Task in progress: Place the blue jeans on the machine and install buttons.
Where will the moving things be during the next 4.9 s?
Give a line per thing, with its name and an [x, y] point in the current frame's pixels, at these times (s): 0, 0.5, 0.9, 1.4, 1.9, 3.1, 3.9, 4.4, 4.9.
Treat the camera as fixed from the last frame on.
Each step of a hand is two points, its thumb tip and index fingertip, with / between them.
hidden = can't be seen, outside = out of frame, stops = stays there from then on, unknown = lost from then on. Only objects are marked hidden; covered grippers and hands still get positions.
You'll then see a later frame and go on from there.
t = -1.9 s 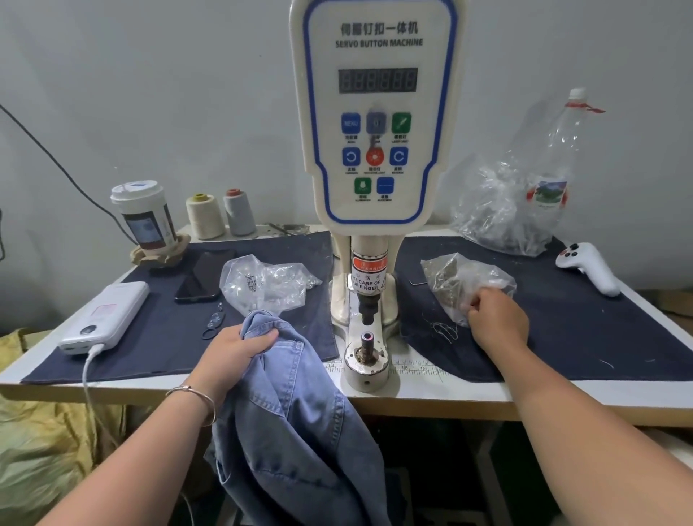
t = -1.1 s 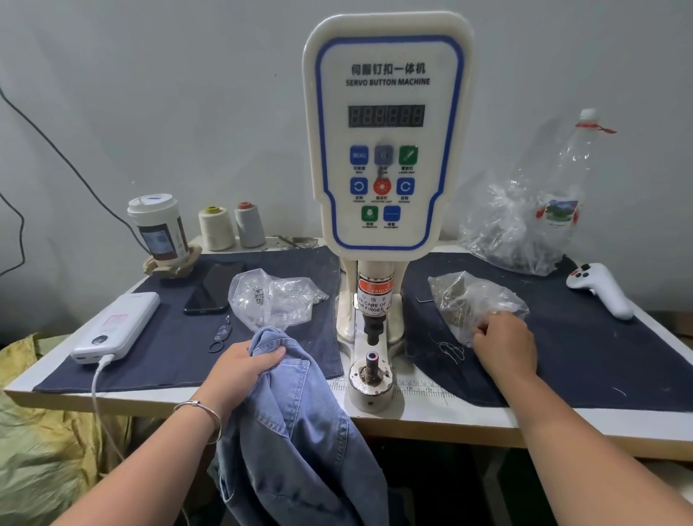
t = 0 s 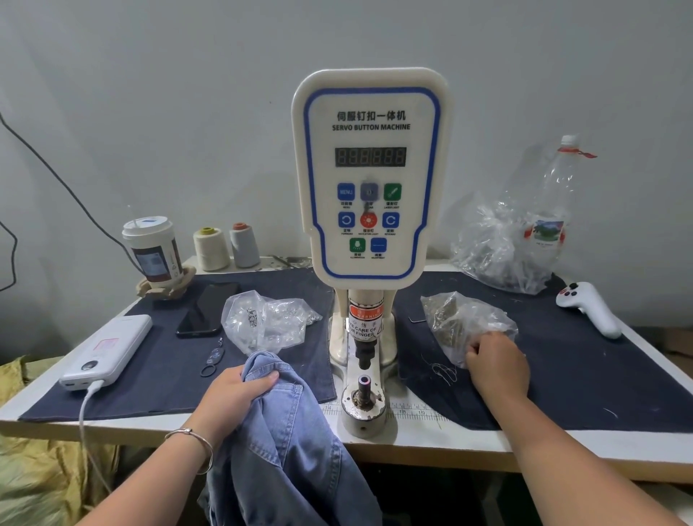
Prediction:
blue jeans: [288, 448] [287, 441] [286, 444] [291, 449] [292, 451] [284, 468] [284, 463] stops
small metal button cap: hidden hidden hidden [408, 372] [372, 365] hidden hidden hidden hidden
left hand: [276, 372]/[284, 376] [275, 373]/[282, 379] [275, 374]/[282, 380] [276, 373]/[283, 378] [276, 373]/[283, 380] [275, 374]/[276, 388] [276, 374]/[248, 388] [277, 375]/[254, 393] [277, 374]/[257, 396]
right hand: [482, 349]/[475, 357] [476, 349]/[466, 350] [483, 349]/[473, 345] [406, 374]/[402, 377] [364, 371]/[368, 375] [280, 371]/[273, 367] [261, 316]/[262, 310] [267, 315]/[268, 304] [269, 317]/[271, 305]

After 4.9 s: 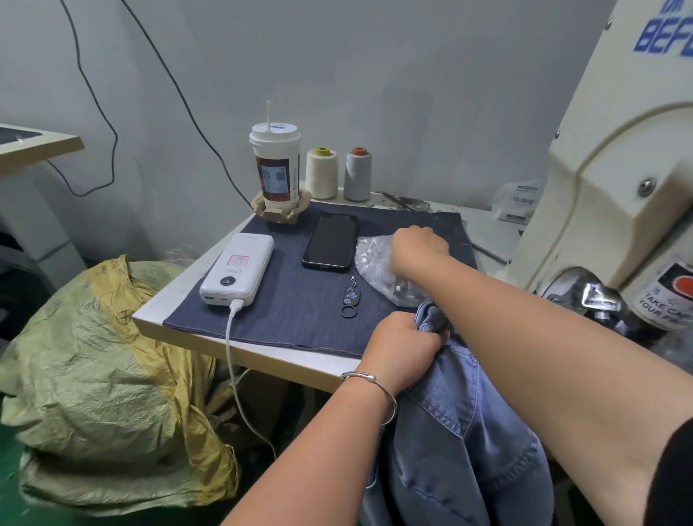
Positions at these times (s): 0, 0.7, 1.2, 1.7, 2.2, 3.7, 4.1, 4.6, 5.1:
blue jeans: [460, 434] [469, 437] [459, 442] [450, 439] [446, 440] [468, 466] outside outside [604, 492]
small metal rivet: hidden [402, 230] hidden hidden hidden [668, 379] hidden hidden hidden
left hand: [440, 333]/[431, 356] [442, 332]/[434, 353] [445, 332]/[445, 340] [439, 332]/[440, 342] [434, 332]/[436, 340] [467, 362]/[473, 378] outside [653, 471]/[587, 475] [551, 348]/[554, 361]
right hand: [406, 262]/[404, 248] [413, 218]/[412, 225] outside outside [668, 395]/[679, 400] [686, 374]/[688, 385] outside/[643, 504] outside/[643, 431] [614, 342]/[591, 348]

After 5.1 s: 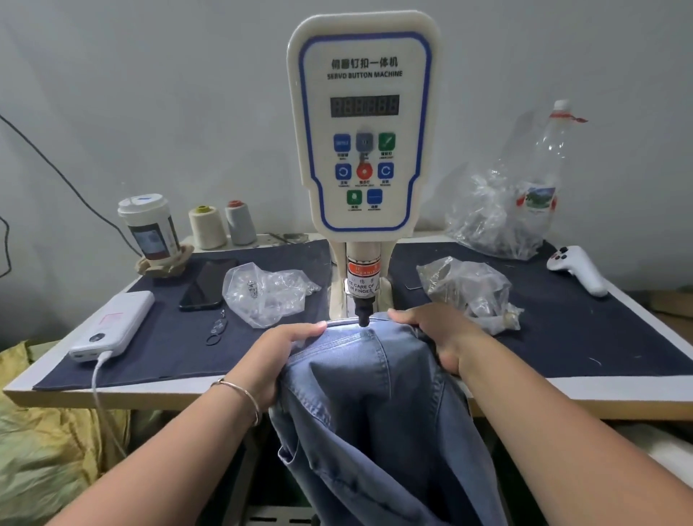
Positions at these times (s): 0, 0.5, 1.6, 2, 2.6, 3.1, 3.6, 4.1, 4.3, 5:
blue jeans: [379, 423] [382, 425] [382, 431] [381, 428] [380, 425] [358, 463] [375, 474] [397, 482] [372, 458] [285, 425]
left hand: [328, 329]/[341, 338] [328, 323]/[298, 351] [332, 336]/[307, 364] [331, 335]/[306, 363] [322, 317]/[291, 351] [304, 372]/[323, 374] [270, 416]/[309, 394] [309, 476]/[357, 433] [279, 390]/[326, 374] [282, 336]/[264, 357]
right hand: [381, 314]/[374, 323] [381, 312]/[406, 332] [395, 321]/[406, 330] [396, 323]/[408, 332] [393, 303]/[400, 310] [344, 368]/[333, 359] [459, 452]/[402, 419] [379, 373]/[351, 363] [383, 360]/[384, 340] [469, 306]/[457, 312]

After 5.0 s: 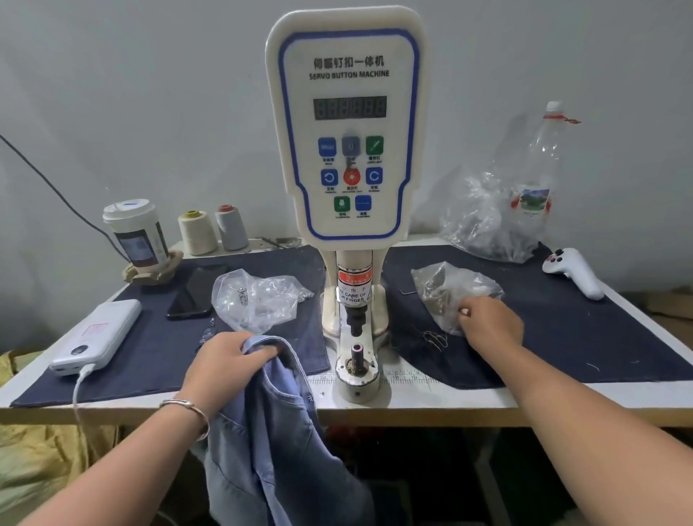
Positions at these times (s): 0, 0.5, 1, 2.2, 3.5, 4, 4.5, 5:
blue jeans: [276, 439] [274, 433] [276, 431] [275, 437] [274, 441] [268, 447] [266, 424] [266, 426]
left hand: [273, 346]/[254, 368] [281, 349]/[277, 360] [281, 348]/[274, 361] [282, 345]/[252, 369] [283, 341]/[250, 366] stops
right hand: [465, 311]/[453, 318] [457, 310]/[456, 315] [468, 315]/[462, 321] [364, 336]/[360, 330] [373, 349]/[369, 320] [253, 341]/[241, 335] [251, 303]/[253, 291] [254, 303]/[243, 303]

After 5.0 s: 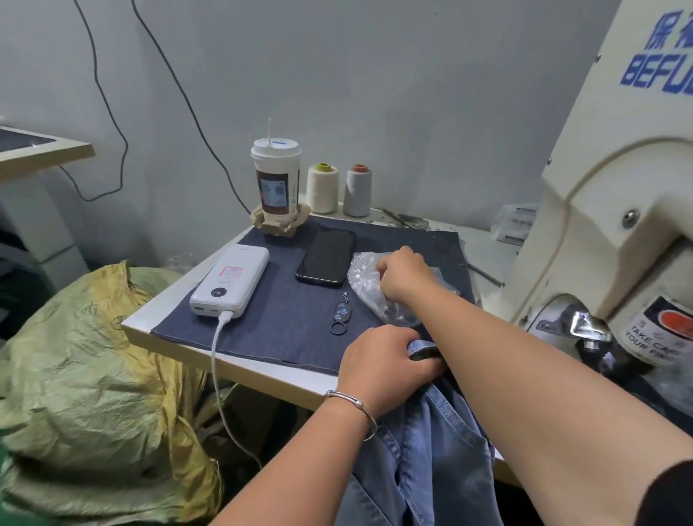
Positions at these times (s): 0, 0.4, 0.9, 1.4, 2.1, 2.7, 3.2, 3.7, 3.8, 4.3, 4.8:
blue jeans: [428, 456] [428, 456] [426, 457] [424, 458] [425, 460] [421, 493] [425, 492] [429, 495] [430, 495] [436, 519] outside
small metal rivet: hidden hidden hidden hidden hidden hidden [641, 425] [592, 400] [592, 401] [603, 415] [603, 415]
left hand: [441, 354]/[406, 368] [438, 355]/[415, 368] [437, 354]/[414, 367] [439, 356]/[413, 367] [437, 356]/[411, 366] [418, 352]/[407, 360] [435, 354]/[407, 373] [441, 353]/[414, 371] [439, 352]/[422, 369] [446, 371]/[417, 381] outside
right hand: [391, 287]/[383, 284] [389, 274]/[386, 264] [384, 270]/[372, 269] [385, 272]/[371, 274] [383, 272]/[373, 280] [417, 308]/[414, 310] [632, 423]/[644, 434] [588, 399]/[597, 399] [586, 398]/[597, 399] [663, 412]/[675, 422] outside

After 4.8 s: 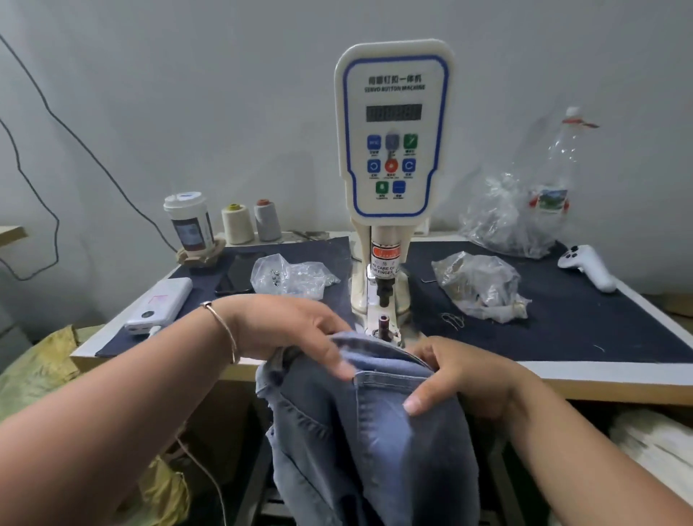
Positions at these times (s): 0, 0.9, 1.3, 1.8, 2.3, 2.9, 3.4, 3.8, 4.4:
blue jeans: [370, 434] [396, 390] [396, 395] [396, 397] [396, 397] [393, 389] [374, 409] [391, 414] [295, 398]
left hand: [347, 375]/[357, 377] [349, 297]/[325, 315] [356, 313]/[332, 327] [359, 320]/[342, 338] [355, 318]/[337, 336] [349, 302]/[330, 318] [336, 342]/[351, 347] [359, 360]/[373, 357] [292, 323]/[289, 340]
right hand: [407, 415]/[369, 387] [415, 288]/[444, 300] [427, 306]/[434, 318] [430, 313]/[441, 311] [430, 313]/[441, 311] [426, 289]/[431, 291] [365, 333]/[371, 324] [402, 364]/[392, 337] [509, 300]/[493, 297]

